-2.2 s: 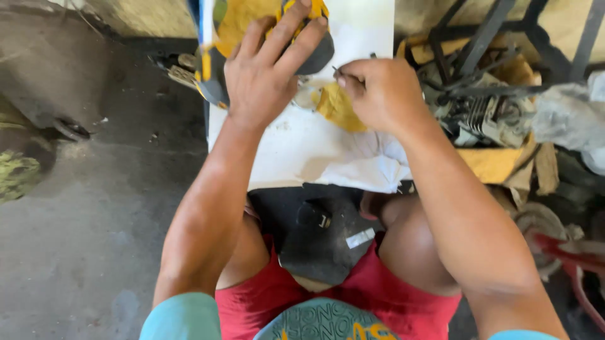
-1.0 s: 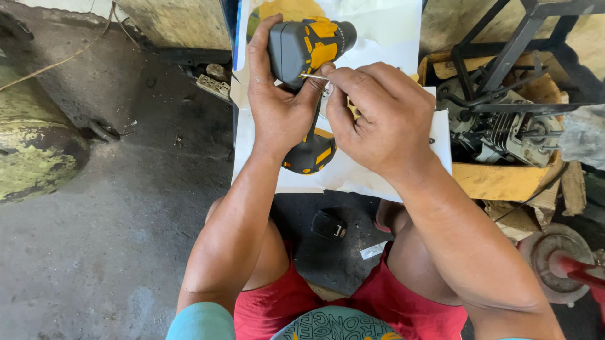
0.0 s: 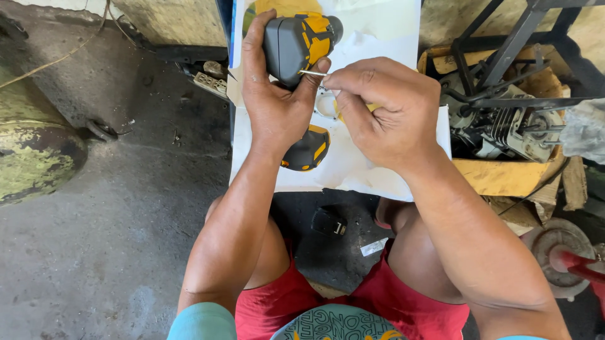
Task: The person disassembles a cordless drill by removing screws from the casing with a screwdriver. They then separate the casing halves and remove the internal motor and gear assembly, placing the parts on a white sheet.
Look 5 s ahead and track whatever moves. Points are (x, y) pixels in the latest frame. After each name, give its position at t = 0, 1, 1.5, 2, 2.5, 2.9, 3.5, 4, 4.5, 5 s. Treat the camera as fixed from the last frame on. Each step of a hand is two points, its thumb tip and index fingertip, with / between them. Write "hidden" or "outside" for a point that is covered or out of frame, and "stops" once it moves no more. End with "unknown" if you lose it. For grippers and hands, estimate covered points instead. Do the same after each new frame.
yellow and black cordless drill body: (301, 71) (297, 71) (302, 70) (302, 54) (332, 64) (273, 49) (312, 66) (264, 75) (214, 67) (234, 78)
thin metal screwdriver tool with looped end: (316, 74) (315, 77) (337, 82) (396, 49) (416, 29) (411, 25) (405, 19) (400, 14) (349, 75) (356, 104)
left hand: (325, 64)/(270, 18) (323, 61)/(270, 16) (314, 71)/(286, 16) (305, 76)/(336, 29) (331, 78)/(351, 60) (269, 61)/(256, 14) (304, 91)/(299, 42) (296, 79)/(284, 67) (228, 77)/(238, 7) (178, 76)/(268, 20)
right hand: (341, 81)/(329, 84) (338, 77)/(324, 83) (362, 91)/(326, 72) (393, 60)/(391, 66) (374, 51)/(403, 57) (427, 29)/outside (419, 41)/(404, 28) (389, 26)/(381, 45) (358, 80)/(351, 76) (365, 106)/(357, 101)

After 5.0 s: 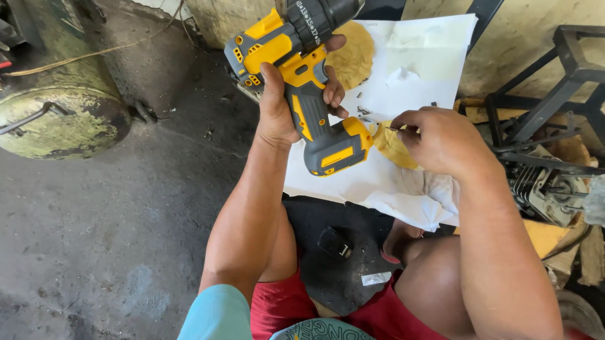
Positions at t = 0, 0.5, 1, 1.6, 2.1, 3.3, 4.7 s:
yellow and black cordless drill body: (302, 83) (313, 85) (315, 88) (318, 89) (325, 92) (326, 104) (331, 119)
thin metal screwdriver tool with looped end: (395, 129) (398, 143) hidden hidden hidden hidden hidden
crumpled yellow cloth: (395, 145) (397, 134) (397, 137) (435, 130) stops
left hand: (263, 71)/(340, 42) (274, 75)/(356, 55) (279, 78)/(355, 81) (299, 52)/(327, 70) (297, 58)/(321, 67) (295, 81)/(342, 74) (322, 145)/(312, 116)
right hand: (404, 133)/(396, 127) (408, 148)/(401, 149) (402, 144)/(398, 130) (390, 118)/(396, 102) (393, 105)/(389, 111) (349, 171)/(374, 128) (354, 117)/(367, 108)

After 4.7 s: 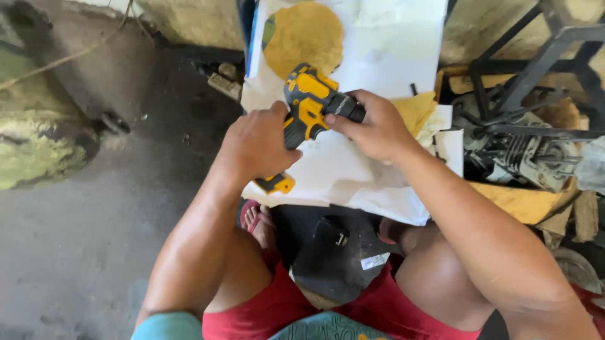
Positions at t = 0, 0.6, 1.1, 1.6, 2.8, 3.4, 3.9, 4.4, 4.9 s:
yellow and black cordless drill body: (302, 121) (301, 127) (303, 124) (301, 123) (298, 129) (295, 134) (293, 133) (303, 126) (301, 129)
left hand: (297, 151)/(282, 119) (302, 143)/(288, 127) (302, 144)/(290, 128) (305, 148)/(290, 126) (304, 151)/(287, 129) (297, 153)/(279, 133) (294, 150)/(278, 132) (293, 149)/(285, 145) (290, 150)/(282, 143)
right hand: (326, 118)/(340, 103) (315, 137)/(337, 116) (315, 141)/(336, 125) (317, 142)/(340, 123) (326, 110)/(323, 115) (321, 111)/(315, 121) (318, 113)/(314, 122) (318, 119)/(317, 126) (315, 125)/(319, 120)

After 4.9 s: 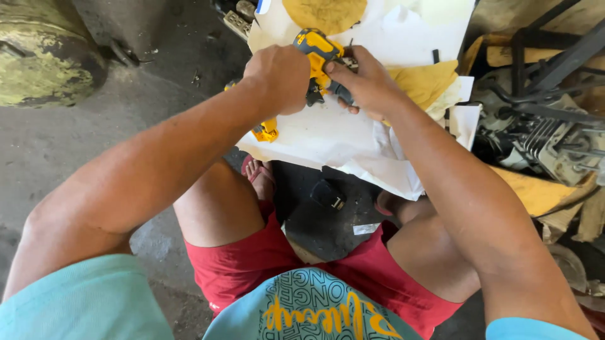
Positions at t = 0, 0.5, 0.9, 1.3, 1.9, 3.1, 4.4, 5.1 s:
yellow and black cordless drill body: (316, 76) (312, 73) (279, 93) (287, 94) stops
yellow and black drill casing half with grip: hidden hidden (274, 19) outside outside (332, 10) stops
drill gearbox with black chuck: hidden hidden (342, 71) (349, 69) (350, 78) (366, 86) (348, 36) (362, 64)
red and silver drill motor: hidden hidden (318, 51) (324, 45) (319, 53) (326, 65) (289, 25) (312, 55)
left hand: (300, 93)/(293, 85) (293, 88)/(290, 84) (288, 31)/(272, 7) outside outside (328, 106)/(331, 28) (311, 36)/(310, 19) (327, 79)/(324, 36)
right hand: (329, 65)/(335, 63) (330, 63)/(339, 66) (329, 80)/(341, 59) (337, 87)/(348, 59) (336, 96)/(349, 61) (346, 112)/(359, 63) (403, 86)/(414, 48) (355, 95)/(372, 52)

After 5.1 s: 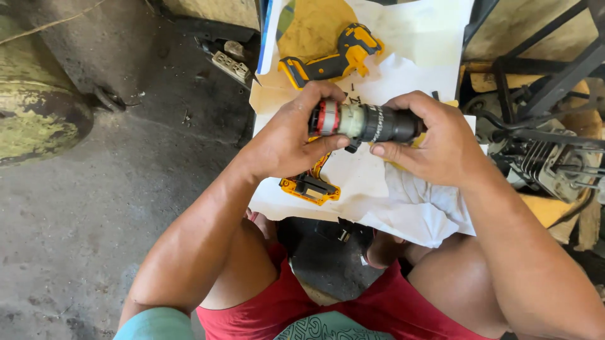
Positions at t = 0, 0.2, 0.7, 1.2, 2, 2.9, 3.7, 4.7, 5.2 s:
drill gearbox with black chuck: (380, 124) (383, 139) (383, 158) (385, 155) (382, 144) (364, 137) (367, 139) (401, 128) (405, 129)
red and silver drill motor: (327, 117) (338, 125) (341, 138) (351, 129) (346, 134) hidden hidden (311, 114) (307, 119)
left hand: (346, 141)/(341, 101) (354, 153)/(352, 104) (341, 156)/(350, 114) (343, 152)/(352, 113) (358, 159)/(362, 116) (340, 137)/(343, 121) (345, 143)/(343, 125) (317, 122)/(316, 112) (315, 133)/(319, 113)
right hand: (372, 152)/(386, 110) (361, 167)/(368, 110) (363, 174)/(368, 125) (370, 173)/(373, 122) (372, 165)/(377, 119) (353, 147)/(369, 113) (356, 145)/(369, 115) (389, 143)/(400, 108) (395, 148)/(405, 109)

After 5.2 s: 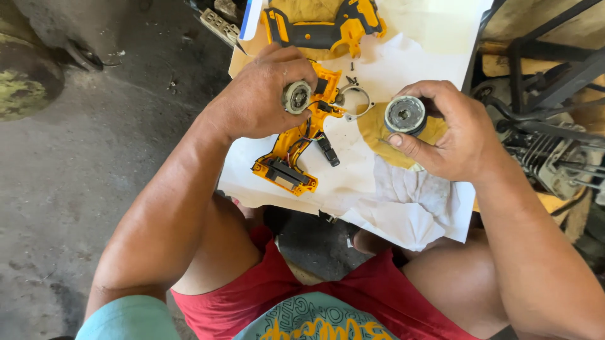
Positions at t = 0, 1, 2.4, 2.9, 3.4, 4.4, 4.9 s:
drill gearbox with black chuck: (406, 116) (406, 121) (392, 163) (259, 75) (285, 82) (304, 101) (311, 103)
red and silver drill motor: (297, 97) (278, 93) (265, 109) hidden hidden hidden hidden
left hand: (306, 113)/(311, 90) (283, 113)/(293, 74) (384, 192)/(376, 134) (294, 102)/(247, 53) (305, 101)/(274, 51) (308, 123)/(294, 70) (307, 126)/(297, 71)
right hand: (393, 136)/(409, 94) (393, 142)/(405, 100) (378, 197)/(403, 136) (358, 111)/(355, 87) (351, 114)/(339, 92) (350, 108)/(337, 91) (357, 97)/(360, 82)

